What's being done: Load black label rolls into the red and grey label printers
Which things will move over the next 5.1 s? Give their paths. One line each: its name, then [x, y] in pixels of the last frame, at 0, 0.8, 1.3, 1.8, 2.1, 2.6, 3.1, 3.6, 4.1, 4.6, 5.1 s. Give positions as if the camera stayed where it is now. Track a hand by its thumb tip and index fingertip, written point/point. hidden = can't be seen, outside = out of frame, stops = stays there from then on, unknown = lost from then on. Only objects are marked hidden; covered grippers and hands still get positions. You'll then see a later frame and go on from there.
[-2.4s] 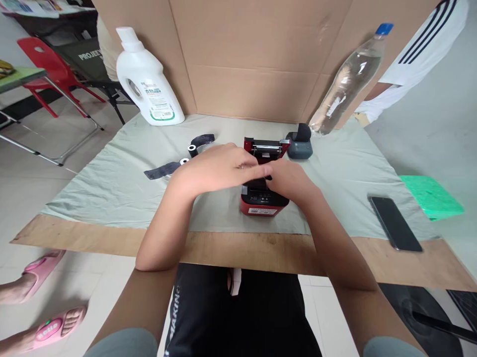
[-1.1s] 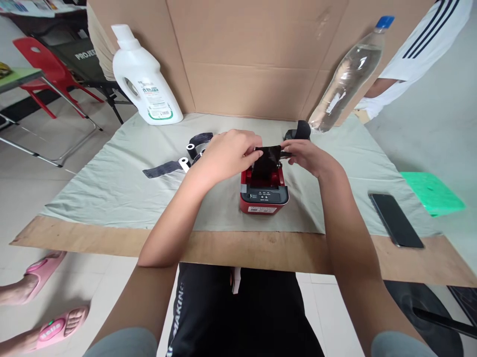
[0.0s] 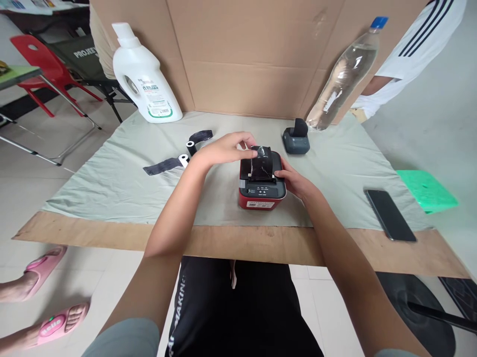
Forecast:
red label printer: [262, 182] [263, 182] [262, 183] [262, 183] [263, 183] [262, 184] [263, 183] [262, 181] [263, 165] [263, 128] [262, 132]
glossy black label roll: [261, 164] [262, 169] [266, 166] [262, 168] [263, 167] [265, 168] [264, 166] [264, 166] [264, 151] [264, 114] hidden
left hand: [253, 157]/[254, 151] [248, 176]/[257, 152] [259, 174]/[271, 157] [249, 166]/[252, 164] [252, 161]/[252, 165] [257, 159]/[253, 163] [247, 164]/[243, 154] [245, 177]/[241, 171] [247, 156]/[253, 156] unknown
right hand: [273, 173]/[266, 155] [274, 170]/[267, 156] [276, 166]/[269, 152] [275, 171]/[270, 153] [281, 160]/[270, 153] [282, 157]/[267, 155] [275, 172]/[269, 155] [274, 173]/[269, 157] [263, 187]/[276, 149] [264, 136]/[268, 117] [284, 135]/[301, 119]

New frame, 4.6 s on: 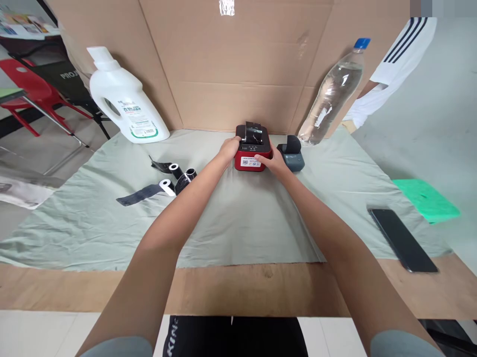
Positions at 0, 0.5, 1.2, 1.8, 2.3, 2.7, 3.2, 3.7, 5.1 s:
grey label printer: [292, 159] [287, 157] [278, 183] [264, 201] [261, 207] [262, 210] [261, 211] stops
right hand: [254, 156]/[258, 135] [276, 153]/[293, 136] [271, 194]/[288, 177] [257, 213]/[279, 188] [248, 217]/[277, 191] [245, 223]/[276, 194] [246, 228]/[275, 193] [246, 226]/[275, 193] [252, 220]/[272, 194]

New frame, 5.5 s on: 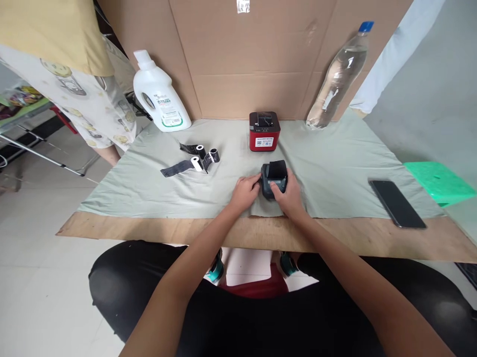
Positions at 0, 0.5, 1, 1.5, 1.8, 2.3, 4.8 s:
left hand: [257, 184]/[264, 175] [254, 180]/[261, 172] [254, 186]/[257, 185] [252, 189]/[257, 186] [254, 184]/[255, 183] [266, 181]/[260, 177] [274, 204]/[272, 180]
right hand: [272, 182]/[283, 168] [276, 180]/[283, 167] [276, 181]/[285, 167] [275, 181]/[283, 168] [278, 180]/[284, 169] [282, 178]/[284, 168] [290, 169]/[280, 162]

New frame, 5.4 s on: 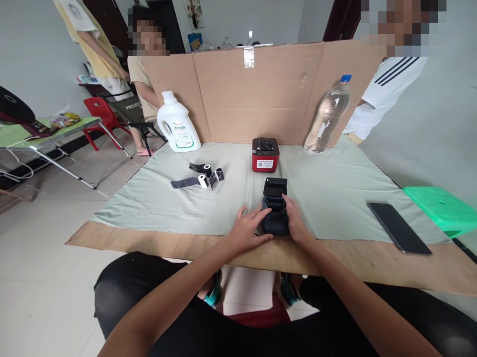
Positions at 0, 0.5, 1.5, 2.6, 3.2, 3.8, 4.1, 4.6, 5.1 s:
matte black label roll: [275, 204] [274, 203] [252, 194] [206, 205] [193, 191] stops
black label roll with glossy tail: [207, 170] [207, 170] [207, 170] [207, 170] [207, 170] [207, 169] [209, 167] [261, 183] [280, 202]
small thin metal tool: hidden hidden [238, 202] hidden [176, 188] [163, 189] [166, 189] [196, 207] [223, 224]
left hand: [272, 237]/[272, 210] [273, 235]/[272, 210] [246, 199]/[252, 186] [213, 207]/[216, 197] [178, 188]/[173, 184] [157, 187]/[160, 185] [158, 187]/[160, 186] [200, 198]/[200, 198] [229, 222]/[234, 218]
right hand: [289, 203]/[280, 194] [278, 203]/[275, 202] [263, 201]/[261, 195] [215, 203]/[217, 200] [196, 189]/[194, 189] [201, 162]/[209, 160] [207, 169]/[207, 167] [255, 189]/[253, 176] [285, 205]/[282, 197]

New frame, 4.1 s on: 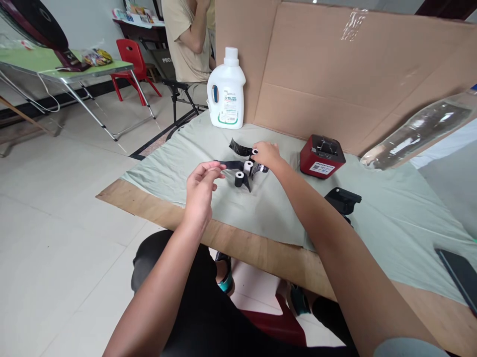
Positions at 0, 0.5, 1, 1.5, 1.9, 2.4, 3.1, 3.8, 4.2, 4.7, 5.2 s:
grey label printer: [341, 206] [341, 206] [341, 206] [341, 206] [341, 206] [357, 236] [344, 237] [347, 222] [360, 174] [348, 171] [352, 171]
black label roll with glossy tail: [254, 154] [334, 196] [337, 220] [333, 221] [335, 237] [335, 235] [341, 224] hidden hidden hidden hidden
small thin metal tool: [227, 173] [252, 203] [274, 228] [277, 233] hidden hidden hidden hidden hidden hidden hidden
left hand: [221, 169]/[220, 167] [263, 195]/[262, 194] [281, 227]/[287, 225] [285, 229]/[290, 228] [323, 247]/[332, 235] [327, 245]/[332, 246] [325, 249]/[331, 214] [321, 256]/[315, 228] [322, 257]/[319, 232] [324, 258]/[321, 234] [324, 262]/[325, 239]
right hand: [254, 157]/[253, 153] [334, 203]/[331, 186] [350, 228]/[347, 216] [343, 224]/[337, 219] [350, 254]/[335, 246] [359, 208]/[344, 207] [345, 227]/[341, 212] [339, 227]/[356, 211] [355, 182]/[373, 174] [341, 178]/[367, 170] [345, 181]/[348, 172]

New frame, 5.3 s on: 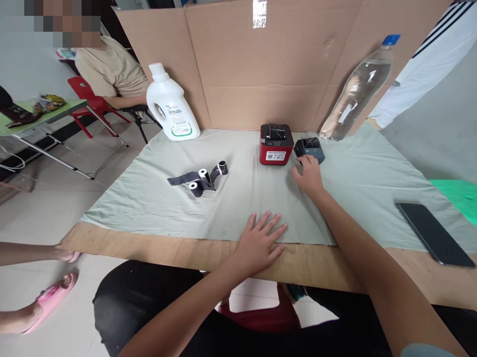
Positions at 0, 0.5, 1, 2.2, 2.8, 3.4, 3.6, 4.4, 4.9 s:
red label printer: [276, 145] [276, 145] [276, 145] [276, 145] [276, 145] [276, 145] [276, 145] [275, 173] [272, 190]
left hand: [285, 247]/[287, 227] [250, 213]/[252, 197] [249, 214]/[250, 198] [246, 215]/[249, 199] [246, 216]/[250, 200] [246, 216]/[248, 201] [250, 197]/[251, 186] [257, 166]/[260, 146] [256, 191]/[255, 169]
right hand: [296, 167]/[295, 160] [293, 173]/[293, 167] [303, 178]/[301, 174] [313, 191]/[313, 180] [312, 192]/[313, 181] [313, 192]/[312, 182] [305, 174]/[304, 167] [275, 188]/[289, 152] [269, 212]/[284, 177]

